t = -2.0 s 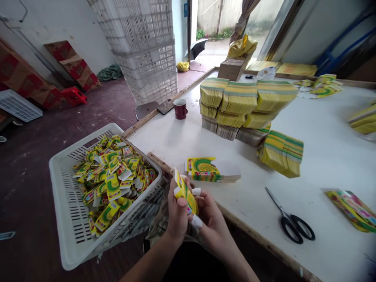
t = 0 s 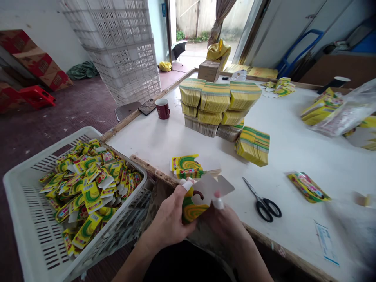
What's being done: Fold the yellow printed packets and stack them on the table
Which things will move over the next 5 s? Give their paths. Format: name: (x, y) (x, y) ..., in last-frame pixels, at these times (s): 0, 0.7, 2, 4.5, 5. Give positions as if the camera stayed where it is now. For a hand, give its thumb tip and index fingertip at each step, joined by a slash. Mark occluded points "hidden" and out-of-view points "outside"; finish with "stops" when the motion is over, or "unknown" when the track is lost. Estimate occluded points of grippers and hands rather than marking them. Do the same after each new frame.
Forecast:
yellow printed packet: (199, 199) (197, 203) (177, 187) hidden hidden
yellow printed packet: (186, 164) (186, 164) (186, 164) (170, 186) (176, 189)
left hand: (196, 216)/(192, 182) (192, 213)/(197, 190) (175, 178)/(171, 172) unknown

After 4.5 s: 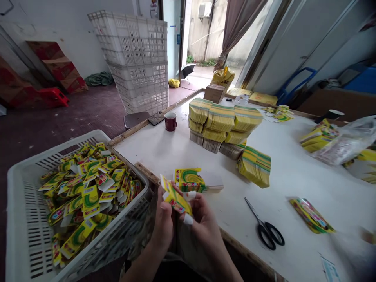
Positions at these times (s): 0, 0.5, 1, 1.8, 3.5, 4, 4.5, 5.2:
yellow printed packet: (176, 197) (182, 202) (196, 207) (187, 200) hidden (96, 206) stops
yellow printed packet: (189, 177) (189, 177) (189, 177) (189, 177) (190, 176) (181, 181) (178, 194) (192, 205)
right hand: (179, 215)/(185, 199) (203, 205)/(191, 203) (201, 200)/(185, 193) (203, 208)/(207, 184) (205, 186)/(200, 173) (195, 195)/(199, 182) (182, 210)/(185, 196) (204, 210)/(215, 186)

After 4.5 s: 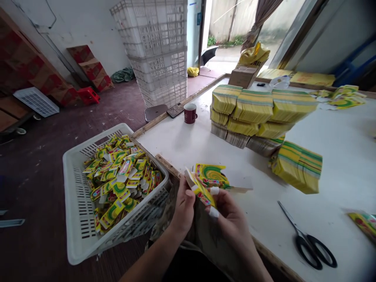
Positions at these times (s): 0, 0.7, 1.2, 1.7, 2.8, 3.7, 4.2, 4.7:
yellow printed packet: (200, 190) (218, 206) (229, 208) (225, 213) (208, 195) (211, 195) (210, 198) (107, 177)
left hand: (194, 187)/(198, 181) (219, 224)/(212, 191) (219, 222)/(220, 188) (214, 229)/(222, 204) (202, 192)/(192, 180) (200, 188)/(193, 179) (196, 190)/(191, 183) (151, 171)/(142, 166)
right hand: (204, 207)/(207, 193) (230, 211)/(244, 186) (250, 205)/(218, 197) (225, 208)/(213, 186) (221, 209)/(219, 189) (220, 203)/(223, 183) (222, 197)/(217, 181) (233, 189)/(224, 172)

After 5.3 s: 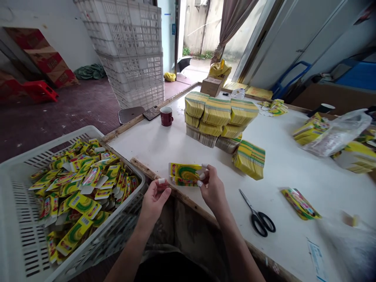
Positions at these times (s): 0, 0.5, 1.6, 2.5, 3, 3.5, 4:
yellow printed packet: (186, 172) (188, 172) (164, 194) (174, 190) (178, 202) (193, 209) (185, 206)
left hand: (169, 187)/(166, 182) (184, 178)/(181, 174) (148, 189)/(169, 182) unknown
right hand: (203, 183)/(201, 167) (202, 180)/(204, 169) (177, 209)/(180, 195) (176, 206)/(180, 191) (198, 199)/(186, 197) (193, 196)/(186, 184) (186, 209)/(183, 185)

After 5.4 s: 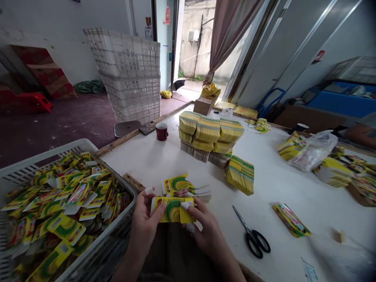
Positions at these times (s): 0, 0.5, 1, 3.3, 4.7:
right hand: (188, 222)/(181, 208) (188, 221)/(179, 212) (182, 221)/(183, 198) (197, 197)/(188, 182) (197, 198)/(195, 191)

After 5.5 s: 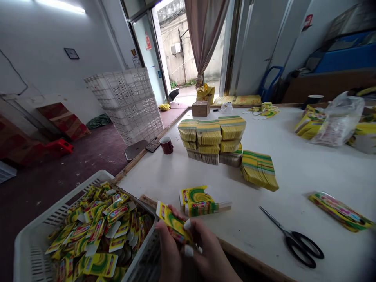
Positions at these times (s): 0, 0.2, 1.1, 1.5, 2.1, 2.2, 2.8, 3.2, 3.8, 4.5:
yellow printed packet: (174, 222) (186, 221) (206, 242) (196, 243) (190, 229) (192, 231) (180, 226) hidden hidden hidden
yellow printed packet: (196, 195) (196, 195) (196, 195) (196, 195) (196, 195) (196, 195) (196, 195) (196, 195) (164, 227) (188, 230)
left hand: (158, 220)/(178, 210) (180, 217)/(177, 207) (207, 260)/(198, 221) (206, 250)/(194, 217) (196, 242)/(186, 218) (198, 242)/(188, 218) (185, 233)/(171, 216) (143, 214)/(140, 219) (153, 222)/(170, 211) (190, 244)/(177, 208)
right hand: (186, 247)/(187, 236) (204, 226)/(200, 226) (201, 228)/(193, 213) (196, 245)/(187, 218) (205, 240)/(193, 230) (207, 241)/(195, 234) (195, 221)/(191, 202) (213, 203)/(205, 191) (178, 268)/(178, 228) (200, 234)/(191, 236)

